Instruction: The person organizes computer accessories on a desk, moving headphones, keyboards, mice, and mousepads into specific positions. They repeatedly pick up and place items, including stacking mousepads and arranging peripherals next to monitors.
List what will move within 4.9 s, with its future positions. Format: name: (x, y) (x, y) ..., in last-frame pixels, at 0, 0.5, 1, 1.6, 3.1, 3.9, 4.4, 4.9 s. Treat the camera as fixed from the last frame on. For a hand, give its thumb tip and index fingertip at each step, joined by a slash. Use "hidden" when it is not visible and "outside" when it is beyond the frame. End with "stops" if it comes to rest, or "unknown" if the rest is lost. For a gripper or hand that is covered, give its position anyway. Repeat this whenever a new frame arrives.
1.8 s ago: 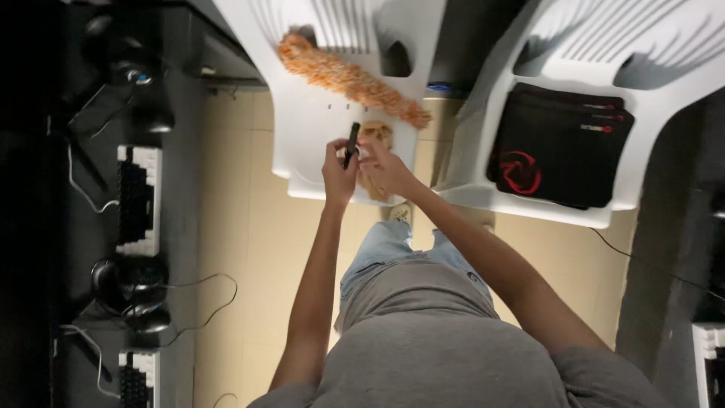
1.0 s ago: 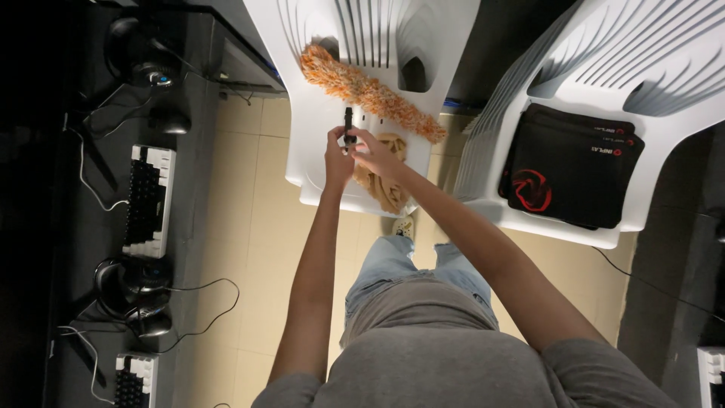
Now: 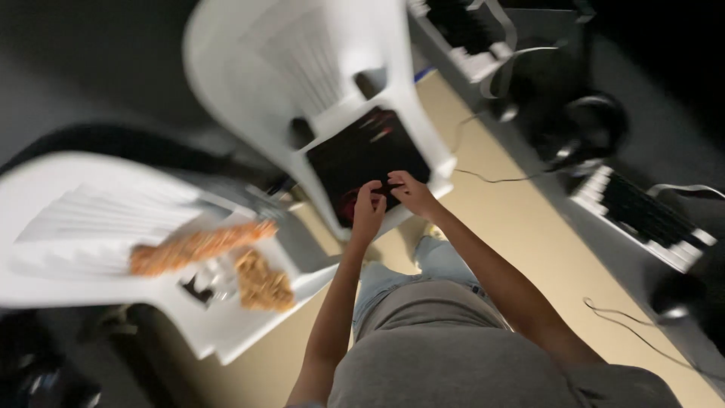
black headphones with microphone: (587, 134) (587, 134) (606, 106) (608, 87) (570, 97) (584, 89) (711, 44) outside
left hand: (384, 197)/(378, 184) (488, 148)/(488, 137) (509, 131)/(510, 125) (521, 122)/(530, 104) (538, 123)/(548, 82) (539, 120)/(549, 67) (619, 93)/outside outside
right hand: (393, 190)/(391, 174) (525, 135)/(537, 109) (558, 127)/(573, 102) (572, 129)/(571, 113) (545, 134)/(591, 114) (558, 133)/(618, 106) (632, 120)/outside outside

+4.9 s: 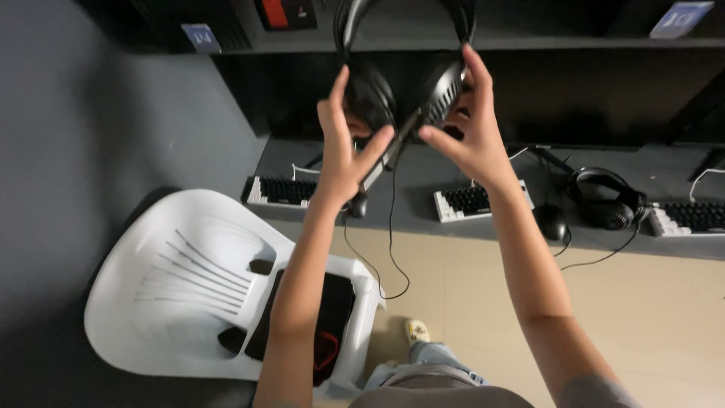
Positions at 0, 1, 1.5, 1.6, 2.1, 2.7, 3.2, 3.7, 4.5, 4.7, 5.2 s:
black headphones with microphone: (404, 74) outside outside outside hidden hidden hidden hidden hidden hidden hidden
black wired mouse: (358, 204) (358, 204) (358, 204) (358, 204) (358, 204) (335, 204) (328, 210) (334, 230) (320, 234) (313, 228) (323, 226)
left hand: (391, 131)/(339, 72) outside (374, 44)/outside (373, 84)/(375, 50) (317, 228)/(317, 222) (319, 264)/(319, 262) (334, 268)/(335, 267) (331, 255)/(320, 242) (315, 239)/(320, 230) (318, 250)/(313, 238) (313, 254)/(311, 235)
right hand: (420, 133)/(471, 51) outside (443, 33)/(436, 5) (402, 87)/(389, 62) (324, 232)/(317, 226) (343, 229)/(335, 223) (338, 235)/(338, 208) (347, 238)/(349, 228) (342, 240)/(333, 236) (344, 236)/(322, 236) (354, 232)/(329, 233)

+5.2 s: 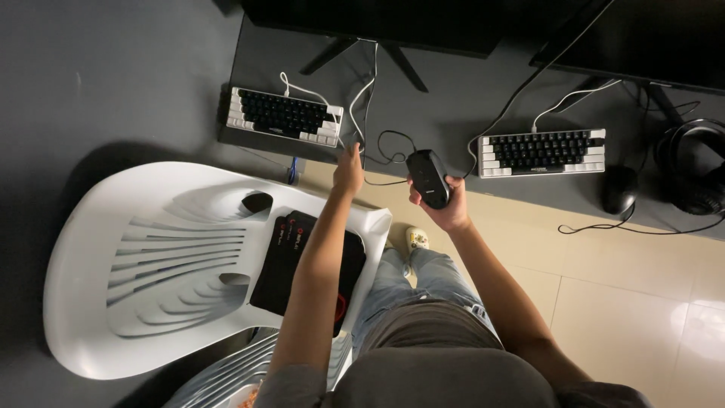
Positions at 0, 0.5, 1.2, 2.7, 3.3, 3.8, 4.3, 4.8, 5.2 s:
black wired mouse: (428, 179) (425, 173) (425, 162) (382, 145) (329, 132) (344, 119) (352, 128) (357, 128) (380, 82)
left hand: (360, 165)/(357, 143) (356, 150)/(356, 145) (335, 145)/(335, 136) (340, 147)/(338, 147) (359, 161)/(351, 144) (363, 165)/(359, 160) (360, 160)/(349, 148) (356, 156)/(331, 144) (371, 163)/(360, 152)
right hand: (451, 177)/(413, 171) (445, 171)/(412, 164) (443, 163)/(419, 150) (378, 144)/(394, 135) (332, 153)/(341, 114) (341, 135)/(355, 107) (347, 141)/(365, 118) (353, 144)/(369, 121) (371, 99)/(393, 76)

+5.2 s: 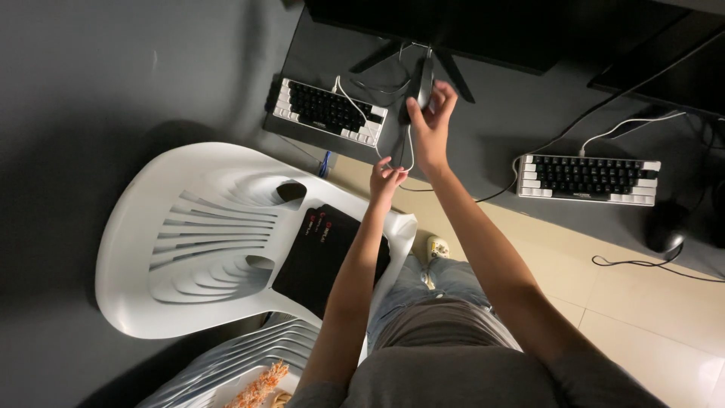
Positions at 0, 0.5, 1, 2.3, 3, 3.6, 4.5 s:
black wired mouse: (421, 86) (405, 132) (424, 143) (386, 159) (386, 159) (403, 164) (425, 170)
black mousepad with red logo: (324, 265) (324, 265) (324, 265) (299, 268) (310, 200) (423, 142) (452, 130)
left hand: (400, 169)/(391, 158) (390, 169)/(393, 162) (379, 202)/(379, 196) (303, 256)/(291, 254) (309, 193)/(318, 190) (389, 143)/(378, 123) (439, 181)/(420, 145)
right hand: (410, 103)/(434, 84) (398, 146)/(424, 118) (423, 162)/(432, 134) (354, 246)/(357, 231) (373, 205)/(359, 206) (454, 164)/(479, 146) (475, 166)/(473, 155)

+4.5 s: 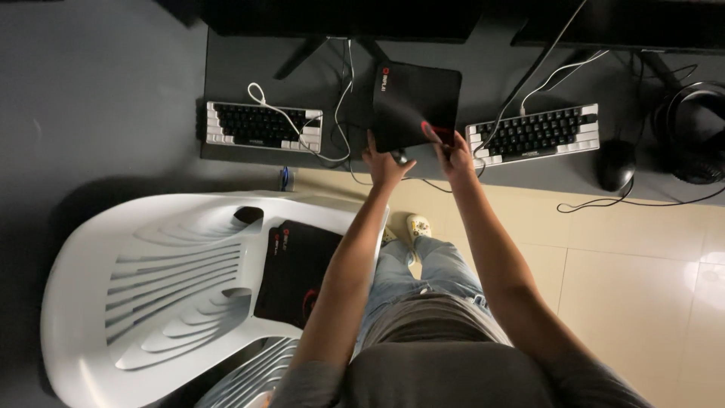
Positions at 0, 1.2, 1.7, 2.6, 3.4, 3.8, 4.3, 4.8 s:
black wired mouse: (398, 154) (353, 151) (390, 152) (395, 140) (402, 131) stops
black mousepad with red logo: (416, 107) (406, 107) (403, 118) (398, 123) (402, 120) (408, 112) stops
left hand: (415, 161)/(387, 129) (375, 163)/(341, 131) (402, 176)/(394, 134) (393, 168)/(405, 129) (376, 169)/(375, 172) (359, 163)/(355, 163) (366, 162)/(372, 165) (342, 145)/(348, 146)
right hand: (448, 136)/(443, 125) (432, 144)/(433, 123) (429, 151)/(433, 133) (424, 178)/(431, 158) (412, 176)/(413, 171) (395, 170)/(397, 168) (371, 168)/(369, 168) (389, 167)/(390, 150)

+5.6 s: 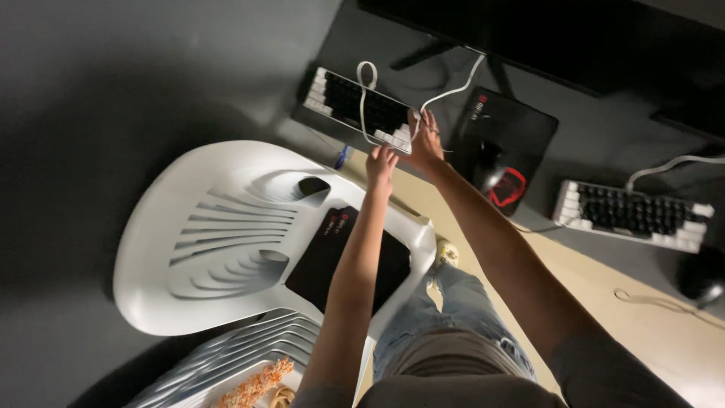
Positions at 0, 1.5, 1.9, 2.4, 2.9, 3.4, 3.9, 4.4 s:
black mousepad with red logo: (340, 264) (340, 264) (340, 264) (340, 264) (340, 264) (340, 264) (324, 277) (328, 278)
black and white keyboard: (362, 110) (386, 116) (378, 121) stops
left hand: (387, 145)/(383, 143) (409, 158)/(409, 155) (410, 169)/(417, 173) (409, 194)/(412, 190) (390, 229)/(392, 225) (341, 284)/(334, 278) (315, 306)/(287, 314) (298, 307)/(284, 308)
right hand: (393, 152)/(410, 107) (425, 161)/(431, 114) (428, 189)/(442, 158) (437, 208)/(438, 190) (410, 241)/(409, 220) (365, 279)/(357, 259) (350, 269)/(342, 257) (343, 269)/(347, 261)

